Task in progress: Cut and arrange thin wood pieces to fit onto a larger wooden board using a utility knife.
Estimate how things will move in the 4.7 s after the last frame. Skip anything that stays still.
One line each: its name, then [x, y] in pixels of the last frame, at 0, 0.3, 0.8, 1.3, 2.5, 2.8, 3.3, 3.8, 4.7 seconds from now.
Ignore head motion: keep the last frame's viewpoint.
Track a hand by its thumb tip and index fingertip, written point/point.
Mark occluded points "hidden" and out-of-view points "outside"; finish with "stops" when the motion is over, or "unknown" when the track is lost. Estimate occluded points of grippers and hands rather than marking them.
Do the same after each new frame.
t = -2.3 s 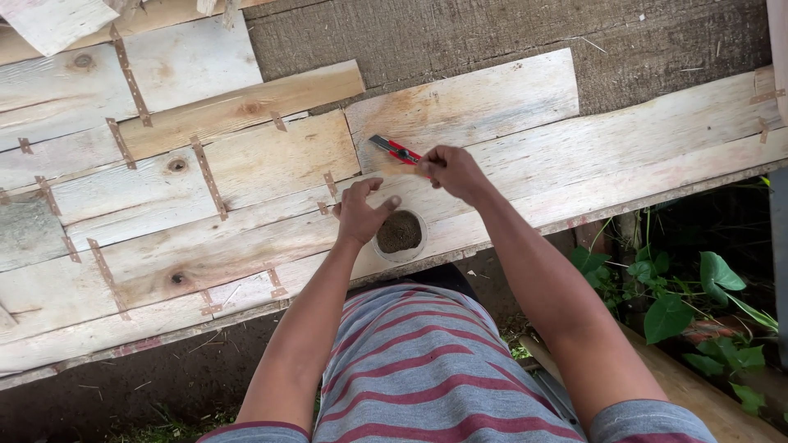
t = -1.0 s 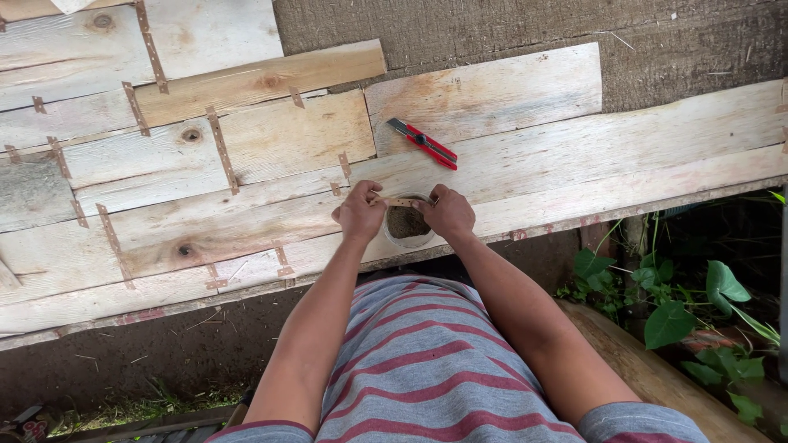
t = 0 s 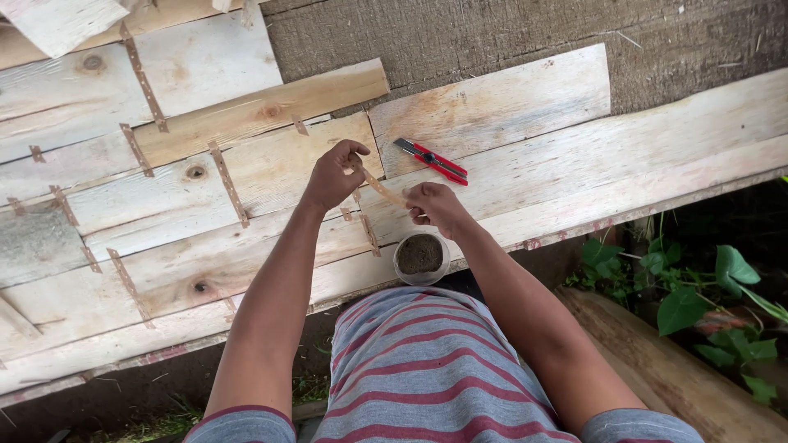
strip of brown paper tape: [380, 187] [381, 171] [377, 161] [381, 157] [381, 147] [380, 144] [379, 143] [381, 150] [382, 161]
left hand: [363, 175]/[366, 154] [368, 160]/[377, 141] [361, 147]/[370, 135] [370, 134]/[374, 133] [365, 117]/[372, 109] [362, 117]/[368, 107] [359, 114]/[366, 108] [388, 140]/[379, 107] [393, 185]/[391, 124]

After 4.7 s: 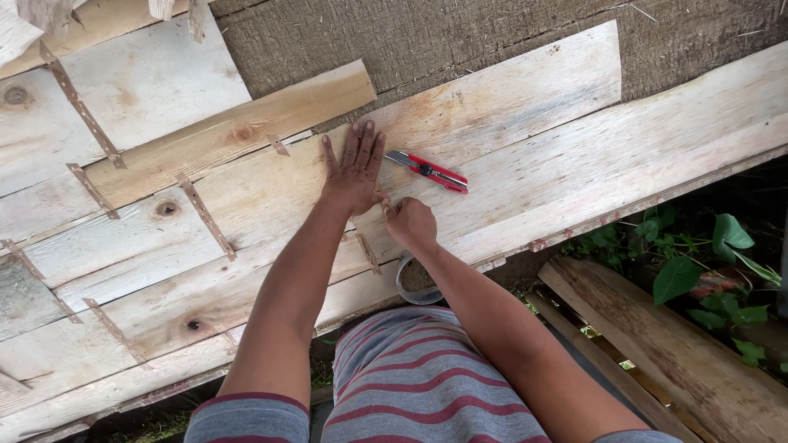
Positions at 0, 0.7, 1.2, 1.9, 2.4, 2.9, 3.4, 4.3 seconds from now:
strip of brown paper tape: [378, 191] [380, 191] [383, 197] [379, 198] [373, 168] stops
left hand: [389, 200]/[382, 134] [394, 199]/[388, 137] [390, 211]/[384, 136] [380, 221]/[384, 138] [378, 201]/[372, 129] [357, 152]/[359, 119] [369, 186]/[370, 185] [363, 200]/[364, 201]
right hand: [389, 211]/[395, 218] [370, 235]/[375, 237] [397, 209]/[407, 195] [384, 195]/[407, 180] [377, 183]/[397, 165] [379, 166]/[392, 155] [375, 192]/[376, 191] [390, 196]/[393, 198]

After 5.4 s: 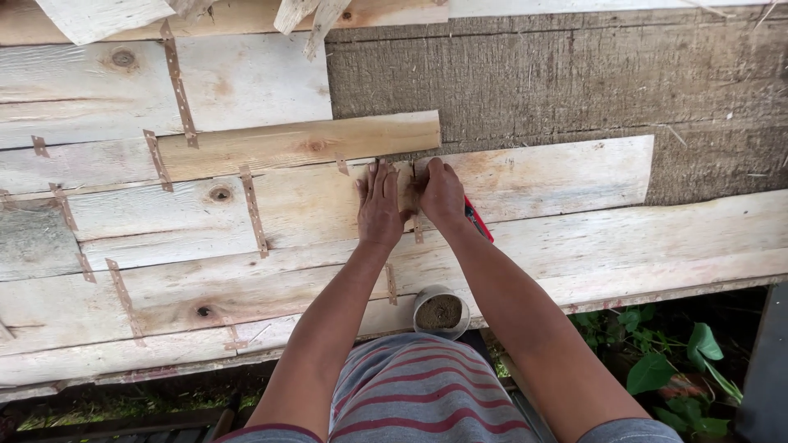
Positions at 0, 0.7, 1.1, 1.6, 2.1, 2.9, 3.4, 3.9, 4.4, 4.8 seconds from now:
small plastic cup with brown contents: [441, 313] [441, 313] [441, 313] [441, 313] [450, 309] [533, 293] [578, 290] [533, 284] [504, 284] [504, 284]
left hand: [408, 211]/[394, 175] [412, 217]/[396, 174] [423, 218]/[418, 201] [473, 288]/[476, 273] [437, 308]/[421, 293] [532, 298]/[528, 290] [579, 298]/[570, 286] [546, 283]/[527, 280] [547, 288]/[548, 280] [518, 288]/[520, 284]
right hand: [428, 188]/[430, 175] [431, 150]/[434, 149] [449, 208]/[452, 203] [477, 272]/[474, 275] [487, 295]/[485, 299] [586, 289]/[581, 294] [618, 308]/[616, 317] [568, 277]/[558, 284] [559, 267]/[541, 282] [537, 272]/[526, 284]

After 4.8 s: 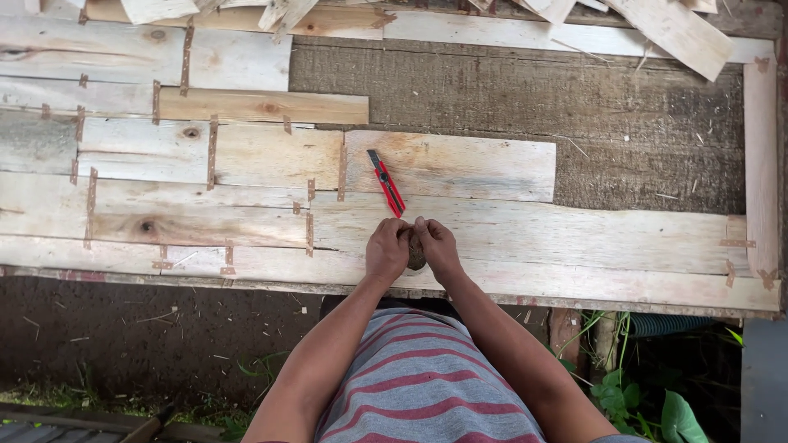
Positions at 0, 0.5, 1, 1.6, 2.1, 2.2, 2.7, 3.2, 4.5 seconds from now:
left hand: [405, 234]/[407, 230] [365, 224]/[355, 233] [349, 220]/[355, 219] [366, 207]/[369, 203] [367, 204]/[370, 201] [361, 201]/[366, 198] [393, 194]/[395, 193] [493, 191]/[489, 186] outside
right hand: [420, 217]/[414, 233] [416, 206]/[421, 215] [415, 203]/[418, 209] [393, 207]/[397, 219] [384, 215]/[391, 213] [379, 218]/[376, 202] [422, 204]/[435, 213] [502, 201]/[501, 202] outside

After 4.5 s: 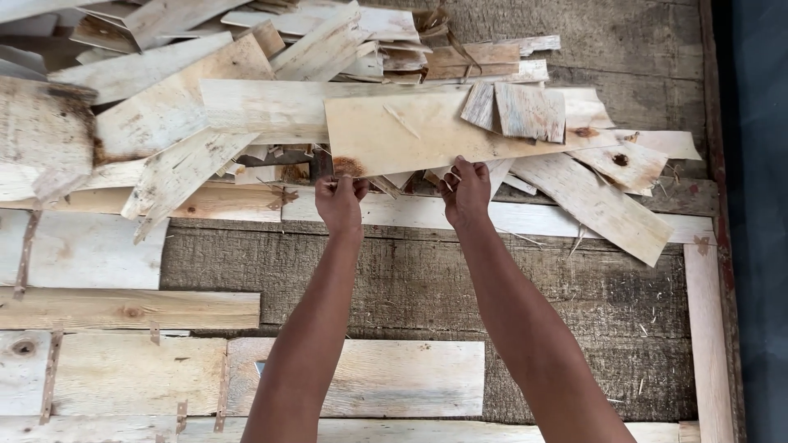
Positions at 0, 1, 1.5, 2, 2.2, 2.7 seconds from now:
long pale veneer sheet with a knot and split end: [465, 128] [499, 334] [502, 367] [513, 266] [541, 179] [493, 76]
left hand: [347, 178]/[343, 178] [355, 328]/[357, 325] [354, 366]/[354, 361] [343, 275]/[351, 277] [349, 207]/[353, 210] [359, 160]/[370, 171]
right hand: [457, 155]/[467, 167] [506, 339]/[511, 347] [504, 367]/[495, 366] [461, 315]/[461, 302] [476, 214]/[480, 197] [391, 184]/[407, 147]

